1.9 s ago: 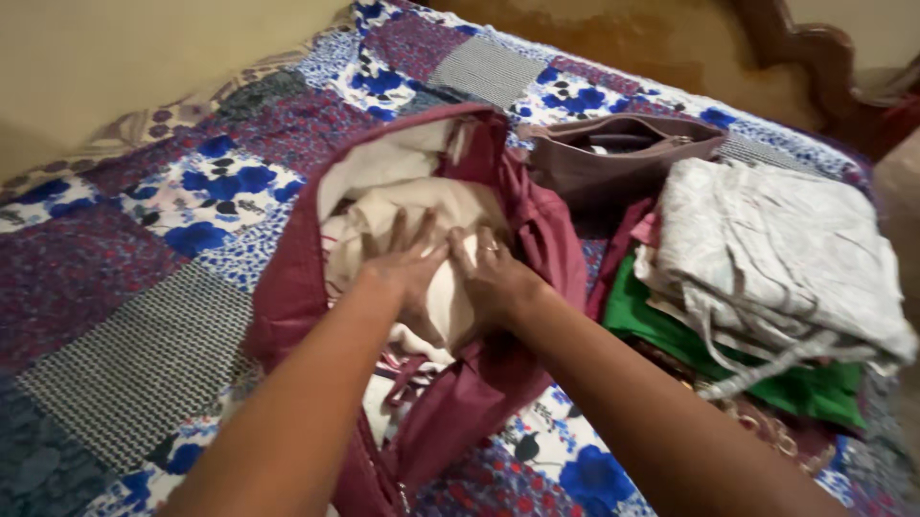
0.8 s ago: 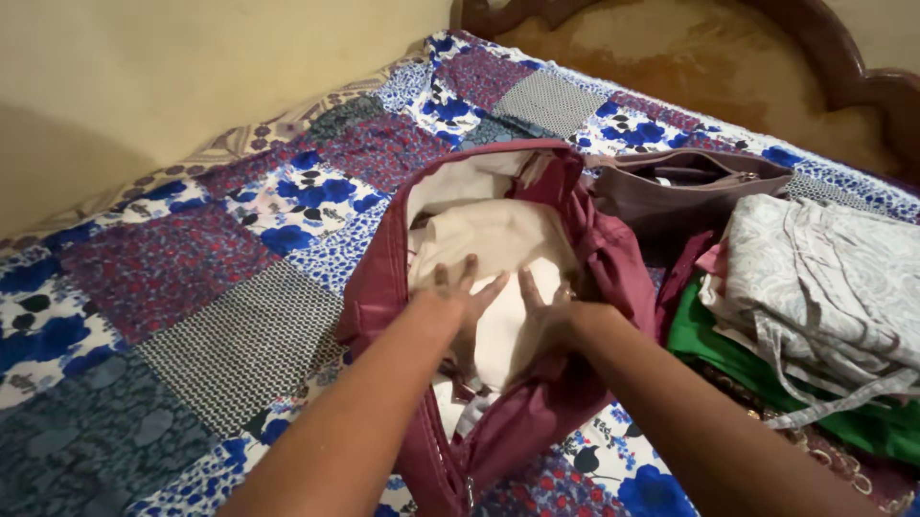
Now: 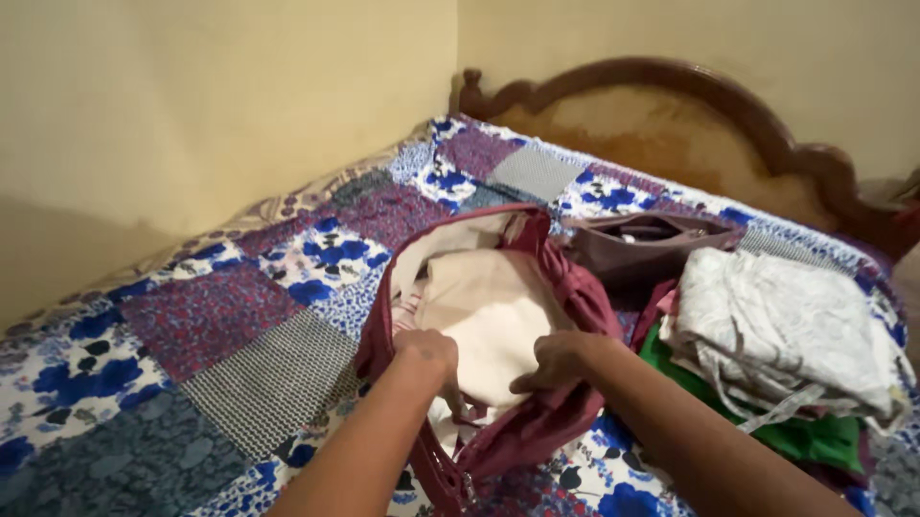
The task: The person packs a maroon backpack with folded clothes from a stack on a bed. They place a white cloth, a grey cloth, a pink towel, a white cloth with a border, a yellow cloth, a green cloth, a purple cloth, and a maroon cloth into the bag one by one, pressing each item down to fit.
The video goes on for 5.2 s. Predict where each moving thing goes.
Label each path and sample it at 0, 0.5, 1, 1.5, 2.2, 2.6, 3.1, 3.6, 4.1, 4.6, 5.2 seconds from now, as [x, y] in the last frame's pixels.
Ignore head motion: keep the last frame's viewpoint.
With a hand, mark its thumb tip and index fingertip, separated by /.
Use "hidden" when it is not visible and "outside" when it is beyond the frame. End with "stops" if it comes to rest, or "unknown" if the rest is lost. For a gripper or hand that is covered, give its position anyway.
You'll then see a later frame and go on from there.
cream white folded cloth: [486, 319] [481, 319] [481, 329] [484, 327] [472, 316] [480, 312] [487, 328] [476, 314] [470, 316] [463, 304] [485, 313]
left hand: [462, 421]/[437, 368] [478, 392]/[467, 387] [490, 401]/[471, 335] [481, 397]/[471, 385] [562, 304]/[569, 311] [479, 371]/[486, 367] [483, 337]/[421, 298] [446, 289]/[436, 268] [455, 380]/[448, 341] [485, 405]/[483, 392] [469, 303]/[460, 293]
right hand: [517, 401]/[557, 383] [538, 377]/[572, 363] [570, 417]/[572, 386] [574, 390]/[568, 374] [559, 395]/[544, 376] [563, 378]/[566, 368] [506, 386]/[522, 331] [476, 375]/[472, 314] [502, 386]/[486, 364] [515, 402]/[521, 377] [667, 306]/[658, 300]

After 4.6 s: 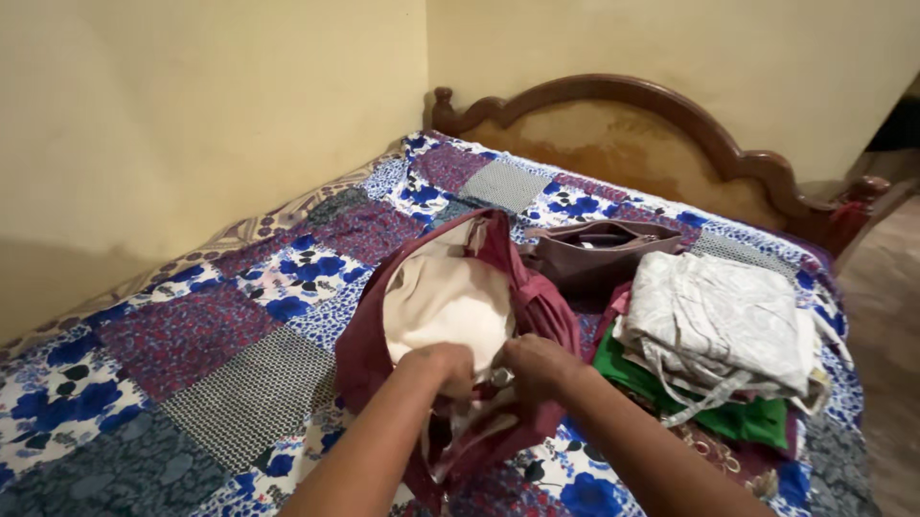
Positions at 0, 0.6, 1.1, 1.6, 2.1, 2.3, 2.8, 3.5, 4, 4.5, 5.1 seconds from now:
maroon backpack: [457, 352] [467, 337] [476, 307] [480, 327] [468, 331] [466, 335] [483, 338] [478, 333] stops
cream white folded cloth: [448, 313] [470, 320] [464, 322] [474, 303] [454, 311] [467, 320] [467, 313] [467, 306] [466, 338] [469, 327] [464, 342]
left hand: [471, 407]/[469, 396] [453, 312]/[445, 303] [381, 259]/[399, 202] [477, 344]/[448, 310] [480, 418]/[454, 361] [456, 410]/[438, 350] [467, 428]/[456, 349] [498, 384]/[480, 373] [404, 338]/[429, 284] [439, 368]/[451, 301] [454, 383]/[443, 341]
right hand: [500, 404]/[506, 379] [636, 307]/[628, 301] [537, 330]/[529, 289] [588, 258]/[585, 249] [511, 371]/[508, 341] [513, 383]/[519, 373] [536, 404]/[521, 386] [554, 327]/[550, 326] [522, 398]/[516, 327] [513, 384]/[464, 340] [506, 388]/[498, 361]

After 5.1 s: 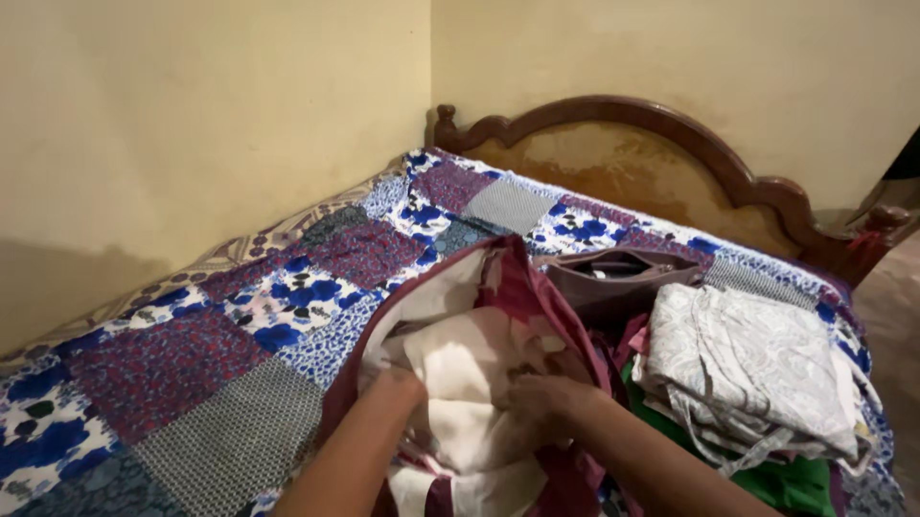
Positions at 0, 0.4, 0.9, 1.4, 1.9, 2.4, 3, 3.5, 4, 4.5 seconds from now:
maroon backpack: [471, 388] [471, 388] [471, 388] [471, 388] [471, 388] [489, 403] [465, 368] stops
cream white folded cloth: [463, 388] [470, 388] [482, 374] [488, 382] [476, 377] [459, 380] stops
left hand: [451, 429]/[437, 379] [455, 346]/[434, 304] [457, 456]/[479, 344] [471, 426]/[482, 329] unknown
right hand: [508, 438]/[498, 403] [466, 417]/[465, 358] [503, 440]/[488, 339] [505, 435]/[497, 357] [504, 435]/[497, 376] [573, 323]/[570, 310] [735, 475]/[734, 371] [716, 453]/[728, 378] [720, 444]/[727, 391] [713, 434]/[738, 406]

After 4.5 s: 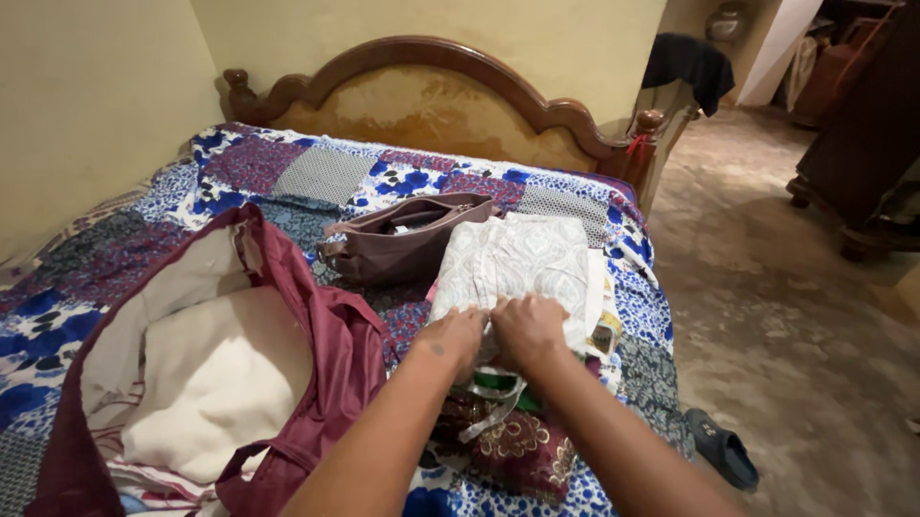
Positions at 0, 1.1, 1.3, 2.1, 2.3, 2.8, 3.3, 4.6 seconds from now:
maroon backpack: [213, 373] [213, 373] [213, 373] [253, 415] [232, 410] [187, 440] [190, 395] [190, 395]
grey patterned cloth: [515, 276] [485, 285] [431, 251] [203, 255] [176, 253] [264, 292] [245, 345] [248, 352]
left hand: [462, 368]/[483, 319] [434, 287]/[421, 216] [366, 222]/[353, 193] [140, 357]/[120, 302] [90, 325]/[76, 283] [121, 311]/[119, 281] [235, 322]/[240, 324] [267, 399]/[265, 323]
right hand: [502, 352]/[519, 322] [495, 219]/[489, 214] [424, 232]/[418, 210] [195, 175]/[210, 150] [192, 236]/[198, 210] [201, 326]/[196, 295] [244, 393]/[236, 382] [287, 349]/[277, 329]

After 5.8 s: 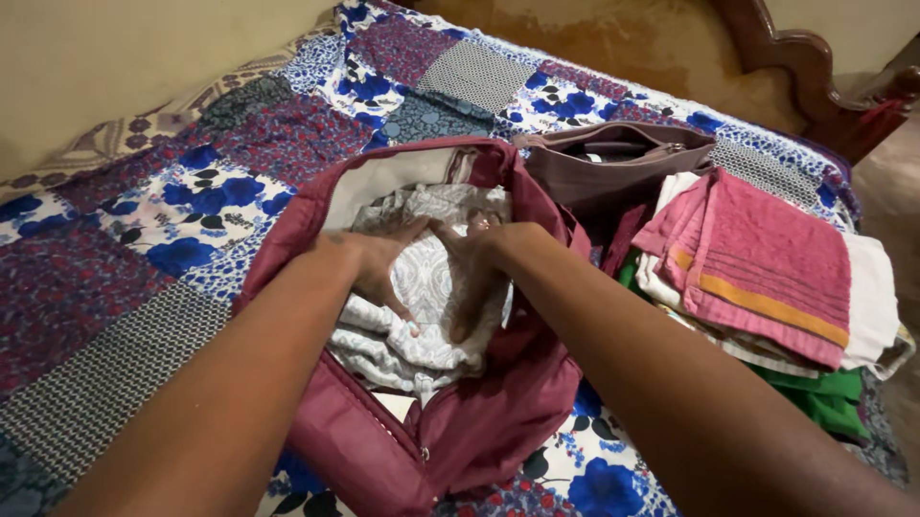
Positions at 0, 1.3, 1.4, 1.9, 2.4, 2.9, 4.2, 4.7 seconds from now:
maroon backpack: [417, 316] [425, 320] [423, 307] [409, 317] [435, 301] [465, 294] [430, 328] [430, 328]
grey patterned cloth: [420, 284] [411, 278] [418, 265] [407, 277] [411, 240] [432, 265] [427, 289] [425, 285]
left hand: [401, 328]/[423, 216] [333, 212]/[353, 146] [305, 213]/[327, 133] [410, 319]/[414, 245] [441, 383]/[413, 319] [511, 296]/[477, 294] [403, 369]/[408, 250] [386, 384]/[413, 275]
right hand: [461, 340]/[442, 216] [452, 339]/[408, 307] [507, 314]/[463, 284] [452, 376]/[446, 297] [576, 286]/[576, 279] [612, 251]/[621, 235] [456, 377]/[443, 246] [451, 375]/[425, 256]

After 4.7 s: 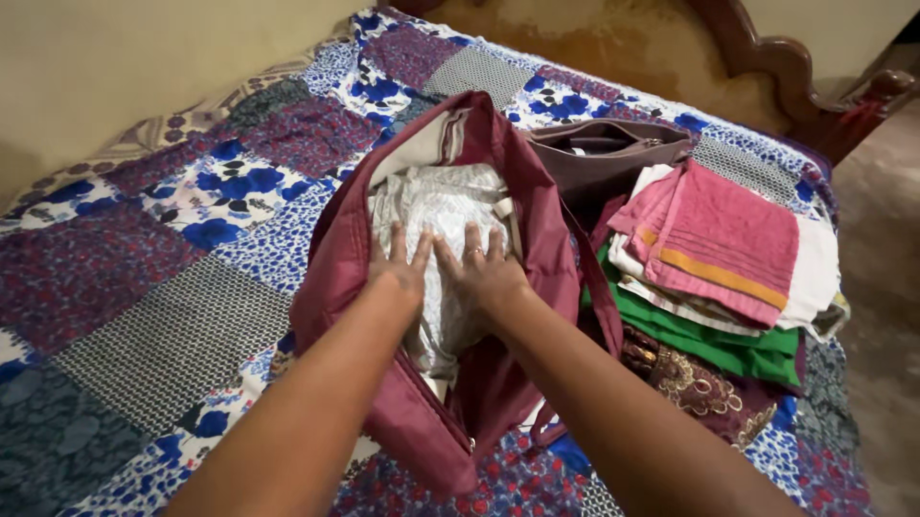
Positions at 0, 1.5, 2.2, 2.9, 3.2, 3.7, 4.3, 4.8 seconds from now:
maroon backpack: [438, 294] [436, 270] [447, 262] stops
pink towel with orange stripe: [716, 241] [716, 241] [716, 241] [719, 241] [752, 217] [722, 241] [716, 220] [737, 227]
left hand: [403, 347]/[427, 254] [443, 377]/[433, 306] [519, 274]/[537, 212] [664, 304]/[663, 269] [669, 299]/[678, 216] [658, 281]/[645, 219] [624, 300]/[628, 244] [626, 296]/[637, 223]
right hand: [460, 339]/[438, 234] [570, 328]/[523, 302] [669, 249]/[667, 248] [717, 284]/[744, 291] [713, 231]/[716, 235] [698, 246]/[714, 266] [657, 271]/[669, 268] [672, 264]/[687, 264]

